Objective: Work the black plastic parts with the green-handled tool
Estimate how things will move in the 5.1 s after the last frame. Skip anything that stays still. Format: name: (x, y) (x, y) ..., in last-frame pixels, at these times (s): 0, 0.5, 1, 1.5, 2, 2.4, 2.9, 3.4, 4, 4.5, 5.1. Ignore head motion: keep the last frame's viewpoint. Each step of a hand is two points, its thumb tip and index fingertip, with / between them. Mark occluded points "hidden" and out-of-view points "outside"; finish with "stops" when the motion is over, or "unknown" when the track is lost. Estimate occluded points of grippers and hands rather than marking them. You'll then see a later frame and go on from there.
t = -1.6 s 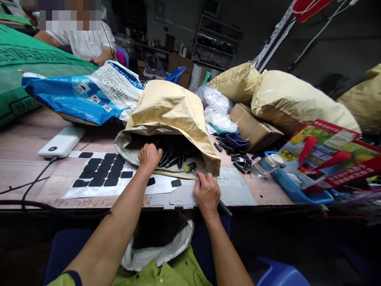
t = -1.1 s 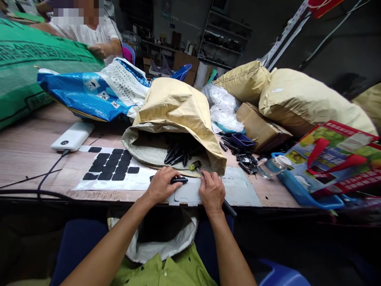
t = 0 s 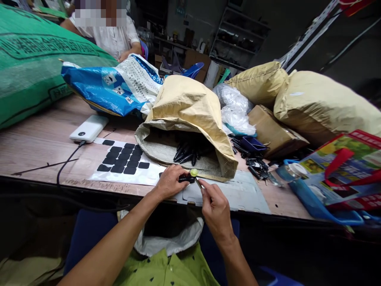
green-tipped hand tool with dark handle: (208, 197) (220, 188) (220, 187) (220, 186) (219, 187) (221, 186) (221, 187) (217, 194) (208, 195) (221, 187) (220, 187)
black plastic part: (185, 178) (186, 178) (188, 178) (193, 225) hidden hidden hidden hidden hidden hidden hidden
left hand: (187, 183)/(189, 177) (185, 180)/(187, 177) (187, 174)/(186, 179) (190, 218)/(188, 223) (177, 233)/(176, 234) (190, 150)/(186, 148) (190, 180)/(189, 177) (189, 182)/(189, 177) (189, 182)/(188, 178) (187, 179)/(188, 178) (189, 173)/(185, 181)
right hand: (206, 189)/(199, 178) (214, 176)/(211, 169) (214, 177)/(211, 169) (214, 177)/(211, 169) (215, 177)/(211, 169) (214, 177)/(212, 169) (213, 176)/(212, 169) (214, 185)/(208, 175) (207, 188)/(199, 178) (214, 175)/(212, 169) (214, 176)/(212, 170)

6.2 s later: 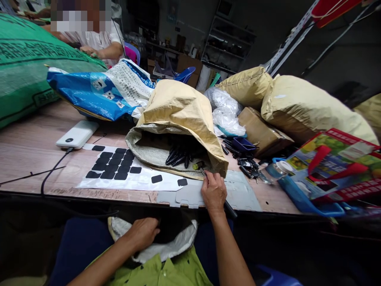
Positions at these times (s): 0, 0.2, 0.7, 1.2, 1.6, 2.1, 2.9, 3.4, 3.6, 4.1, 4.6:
green-tipped hand tool with dark handle: (213, 187) (213, 186) (213, 188) (213, 187) (212, 188) (206, 198) (214, 189) stops
left hand: (157, 231)/(157, 232) (181, 220)/(181, 223) (171, 155)/(168, 156) (180, 182)/(180, 180) (180, 184)/(181, 179) (179, 185)/(181, 179) (181, 177)/(180, 180) (179, 173)/(177, 183) (180, 175)/(178, 184) (164, 225)/(162, 229) (185, 184)/(185, 187)
right hand: (207, 177)/(205, 171) (207, 177)/(205, 171) (207, 177)/(205, 171) (207, 177)/(205, 171) (208, 177)/(204, 169) (203, 189)/(196, 180) (208, 178)/(203, 170) stops

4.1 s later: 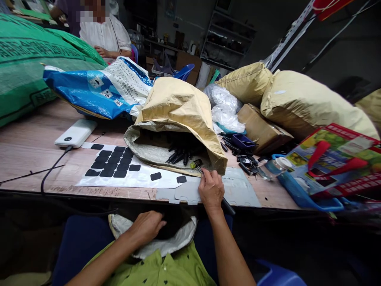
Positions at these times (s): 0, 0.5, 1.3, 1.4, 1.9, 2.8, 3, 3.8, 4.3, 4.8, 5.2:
black plastic part: hidden hidden (182, 176) (180, 178) (178, 179) (178, 178) (178, 178) (180, 178) (186, 227) hidden hidden
left hand: (164, 222)/(162, 226) (184, 181)/(185, 184) (181, 175)/(180, 174) (181, 180)/(181, 178) (179, 181)/(180, 178) (178, 180)/(179, 177) (178, 177)/(179, 177) (177, 173)/(175, 182) (181, 219)/(182, 221) (169, 231)/(170, 231) (180, 160)/(178, 157)

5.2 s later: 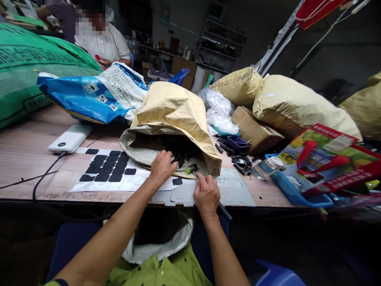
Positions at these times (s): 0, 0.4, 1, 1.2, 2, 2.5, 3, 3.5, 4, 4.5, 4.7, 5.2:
green-tipped hand tool with dark handle: (207, 190) (207, 190) (202, 193) (198, 195) (208, 187) (207, 188) (207, 188) (207, 187) (207, 188) (207, 188) (207, 187) (202, 194)
black plastic part: (174, 160) (177, 171) (175, 179) (174, 180) (175, 179) (177, 178) (180, 189) hidden hidden hidden hidden hidden
black plastic part: hidden hidden hidden hidden hidden hidden hidden hidden (181, 160) (178, 174) (178, 179) (177, 178)
left hand: (176, 162)/(173, 159) (178, 174)/(176, 171) (175, 183)/(174, 180) (175, 183)/(174, 180) (176, 179)/(175, 179) (174, 174)/(172, 182) (178, 192)/(179, 193) (151, 230)/(156, 227) (184, 162)/(179, 160) (178, 177)/(176, 175) (177, 182)/(177, 178) (177, 181)/(177, 177)

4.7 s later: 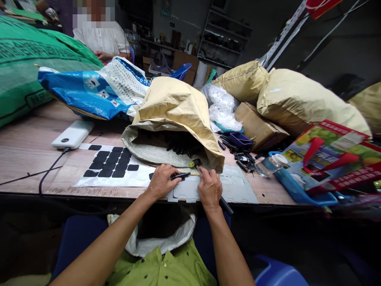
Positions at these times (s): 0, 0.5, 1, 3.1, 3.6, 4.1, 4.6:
green-tipped hand tool with dark handle: (210, 184) (205, 191) (196, 196) (210, 184) stops
black plastic part: hidden hidden hidden hidden hidden (176, 152) (179, 177)
left hand: (180, 179)/(180, 175) (179, 178)/(180, 174) (179, 178)/(178, 175) (157, 221)/(161, 217) (177, 146)/(176, 147) (175, 154)/(174, 153) (179, 178)/(180, 175)
right hand: (204, 175)/(201, 167) (201, 183)/(195, 173) (193, 186)/(186, 176) (203, 174)/(200, 168) stops

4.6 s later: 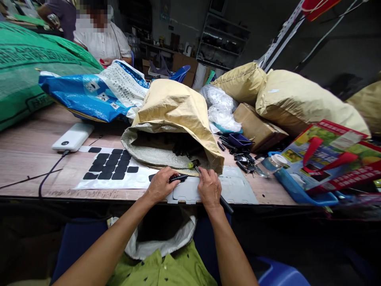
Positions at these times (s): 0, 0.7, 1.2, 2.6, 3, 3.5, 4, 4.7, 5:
green-tipped hand tool with dark handle: (209, 184) (204, 193) (209, 185) (209, 185) (210, 186) (210, 186) (209, 185) (202, 193) (199, 194)
left hand: (178, 179)/(179, 176) (178, 180)/(180, 176) (177, 180)/(178, 177) (156, 226)/(164, 222) (181, 228)/(184, 223) (175, 148)/(172, 149) (179, 179)/(180, 176) stops
right hand: (203, 174)/(199, 167) (199, 184)/(194, 173) (203, 175)/(200, 167) (202, 176)/(199, 169) (201, 176)/(200, 169) (202, 176)/(200, 169) (201, 176)/(199, 169) (199, 184)/(192, 175) (195, 186)/(188, 176)

